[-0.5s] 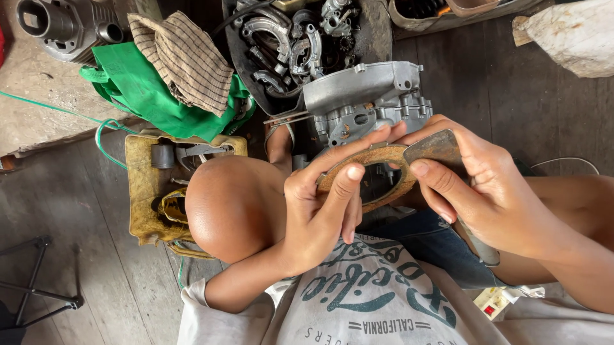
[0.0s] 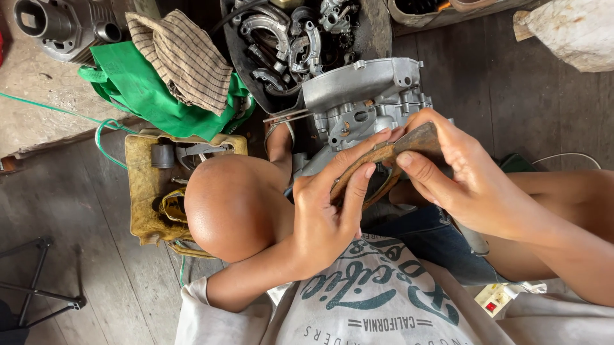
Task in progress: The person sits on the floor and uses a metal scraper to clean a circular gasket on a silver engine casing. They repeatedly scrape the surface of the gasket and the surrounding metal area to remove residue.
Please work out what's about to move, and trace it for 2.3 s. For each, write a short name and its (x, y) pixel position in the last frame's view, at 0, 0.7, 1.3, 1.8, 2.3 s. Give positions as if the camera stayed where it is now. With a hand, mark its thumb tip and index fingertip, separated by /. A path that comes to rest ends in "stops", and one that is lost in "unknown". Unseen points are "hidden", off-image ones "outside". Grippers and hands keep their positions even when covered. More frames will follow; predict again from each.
metal scraper: (436, 161) (426, 154) (430, 153) (423, 151) (414, 153)
left hand: (367, 169)/(381, 135) (371, 171)/(380, 138) (368, 166)/(382, 130) (367, 169)/(381, 134) (367, 182)/(373, 147)
right hand: (401, 156)/(400, 157) (396, 161)/(400, 150) (404, 154)/(410, 139) (400, 154)/(413, 141) (392, 162)/(404, 147)

